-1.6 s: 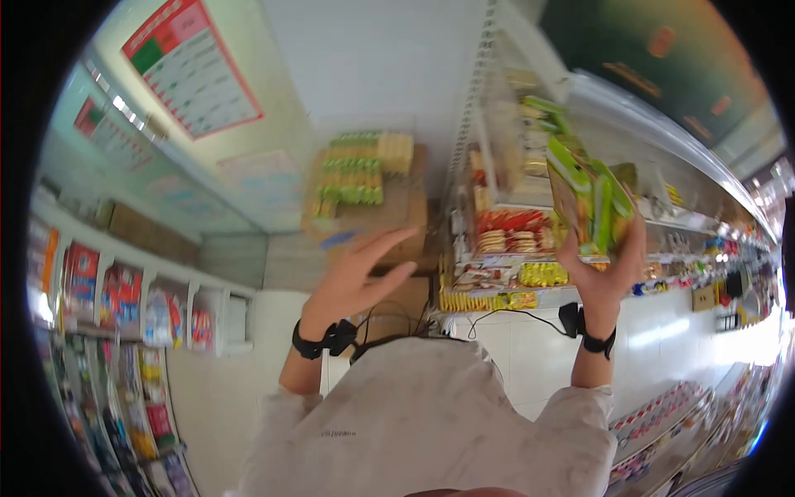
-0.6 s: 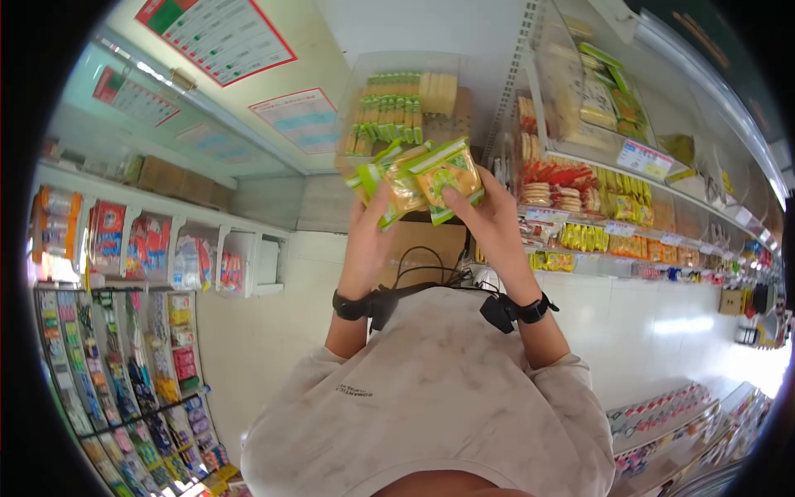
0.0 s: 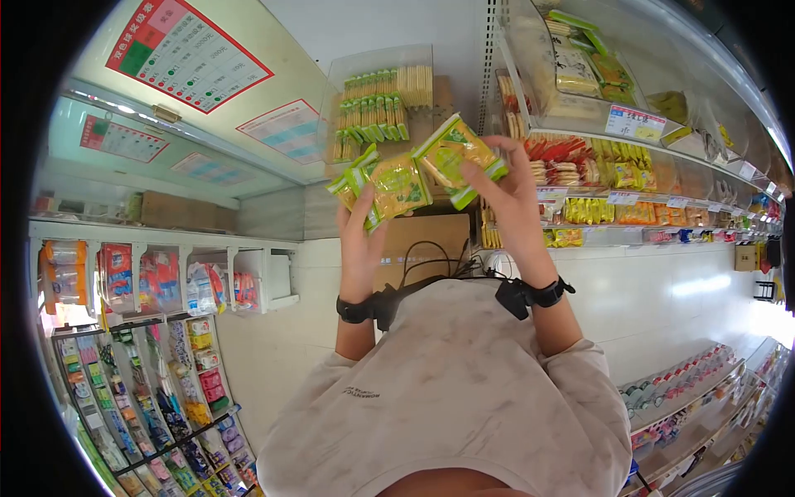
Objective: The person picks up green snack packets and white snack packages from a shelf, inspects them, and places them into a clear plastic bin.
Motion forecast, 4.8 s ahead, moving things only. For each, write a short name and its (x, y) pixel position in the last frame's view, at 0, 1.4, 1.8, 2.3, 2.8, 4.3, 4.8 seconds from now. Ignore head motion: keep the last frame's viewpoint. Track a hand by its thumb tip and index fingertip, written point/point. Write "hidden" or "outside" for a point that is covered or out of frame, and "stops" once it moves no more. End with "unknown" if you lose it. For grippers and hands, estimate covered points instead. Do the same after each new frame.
bunch of green snack packets: (416, 178) (426, 196) (417, 188) (440, 170) (410, 182) (363, 147) (364, 144)
left hand: (368, 197)/(366, 176) (417, 209)/(412, 178) (393, 187)/(395, 164) (344, 181)/(378, 163) (412, 196)/(405, 175) (383, 180)/(353, 155) (384, 184)/(345, 149)
right hand: (470, 167)/(479, 138) (442, 182)/(449, 166) (440, 195)/(448, 160) (466, 180)/(465, 161) (425, 202)/(431, 155) (355, 157)/(375, 144) (360, 153)/(382, 147)

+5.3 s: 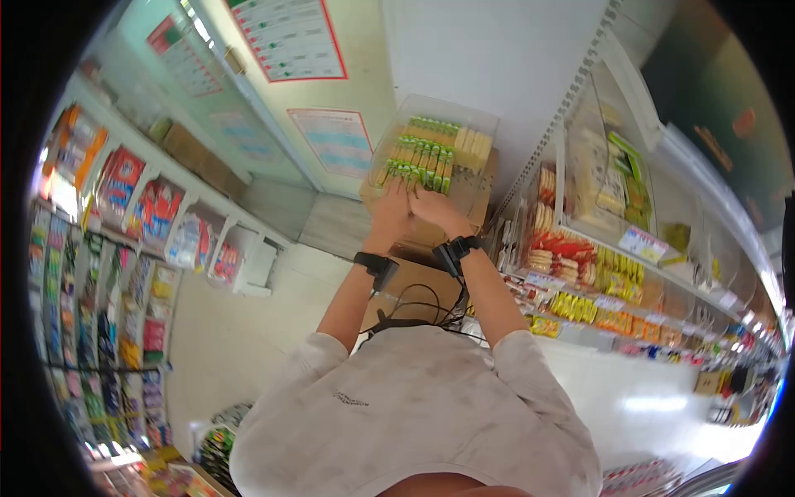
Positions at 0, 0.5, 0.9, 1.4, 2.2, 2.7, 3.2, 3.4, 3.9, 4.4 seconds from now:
green snack packet: hidden hidden hidden hidden (638, 187) (659, 180) (569, 231) (484, 211) (451, 220) (439, 222)
green snack packet: hidden hidden hidden hidden hidden hidden hidden hidden (624, 154) (653, 181)
left hand: (411, 213)/(406, 180) (410, 208)/(415, 183) (414, 212)/(419, 184) (414, 210)/(419, 184) (413, 211)/(418, 184) (417, 213)/(419, 186) (479, 213)/(510, 221) (474, 205)/(490, 192) (445, 206)/(458, 196) (430, 205)/(447, 198)
right hand: (411, 194)/(418, 188) (408, 212)/(410, 203) (563, 250)/(550, 231) (646, 195)/(657, 193) (634, 180)/(640, 164) (667, 191)/(672, 178) (580, 274)/(577, 242) (530, 265)/(522, 232) (628, 167)/(630, 164) (665, 191)/(678, 173)

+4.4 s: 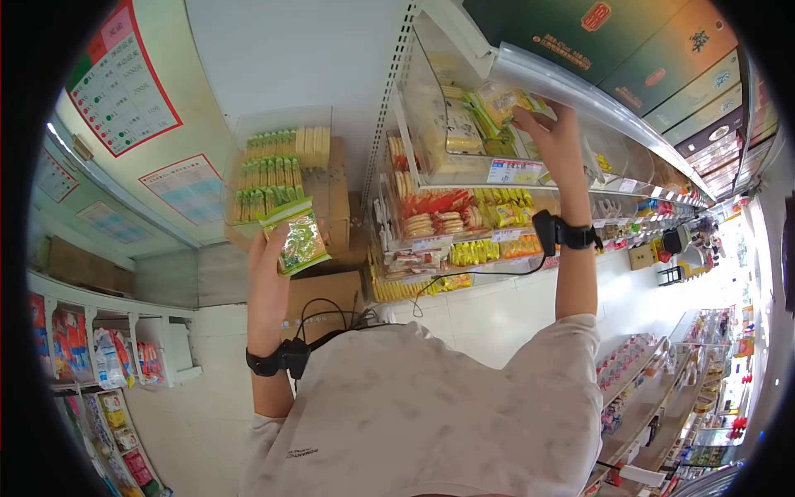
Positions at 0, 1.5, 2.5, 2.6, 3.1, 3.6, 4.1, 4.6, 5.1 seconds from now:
green snack packet: (296, 237) (316, 236) hidden hidden hidden hidden hidden hidden hidden
green snack packet: (504, 107) (359, 228) (302, 248) (303, 248) (308, 245) (309, 246) (307, 249) (302, 248) (309, 245)
handful of green snack packets: (494, 134) (494, 134) (494, 134) (494, 134) (522, 121) (489, 113) (468, 110) stops
green snack packet: hidden hidden hidden hidden hidden hidden hidden (507, 104) (537, 127)
left hand: (279, 225)/(295, 210) (283, 227)/(314, 200) (295, 250)/(297, 216) (295, 249)/(298, 215) (304, 245)/(303, 212) (308, 248)/(307, 213) (305, 249)/(305, 217) (296, 251)/(296, 218) (304, 246)/(305, 215)
right hand: (520, 112)/(530, 90) (382, 261)/(373, 243) (496, 153)/(515, 149) (499, 153)/(514, 147) (530, 114)/(535, 108) (532, 90)/(510, 90) (504, 117)/(502, 121) (508, 103)/(516, 88) (558, 101)/(546, 103)

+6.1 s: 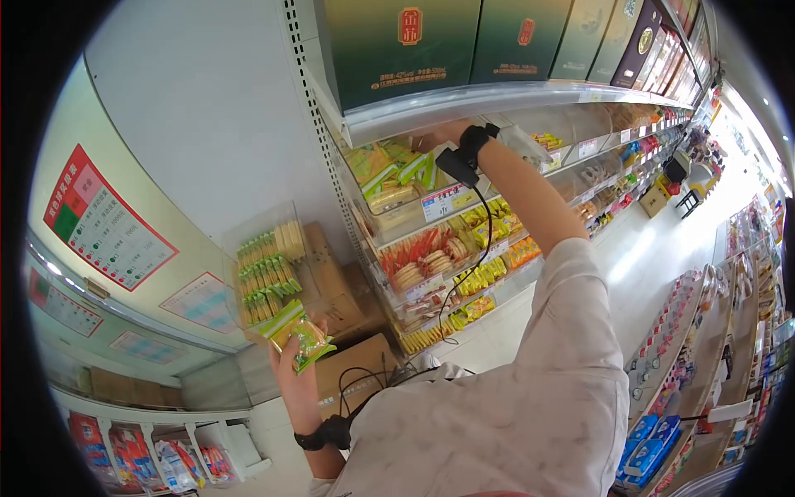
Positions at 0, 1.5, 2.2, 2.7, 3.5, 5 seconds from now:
green snack packet: (296, 335) (310, 318) hidden hidden hidden hidden
green snack packet: (419, 170) (419, 170) (419, 170) (419, 170) (387, 241) (279, 289)
green snack packet: hidden (412, 205) (312, 321) (301, 322) (294, 321) (274, 293)
left hand: (290, 339)/(284, 313) (308, 321)/(304, 305) (311, 326)/(299, 311) (299, 328)/(290, 311) (294, 331)/(280, 311) (281, 316)/(271, 309)
right hand: (400, 136)/(400, 137) (448, 216)/(429, 202) (342, 320)/(332, 295) (417, 165)/(433, 144) (391, 254)/(392, 212) (280, 304)/(288, 277)

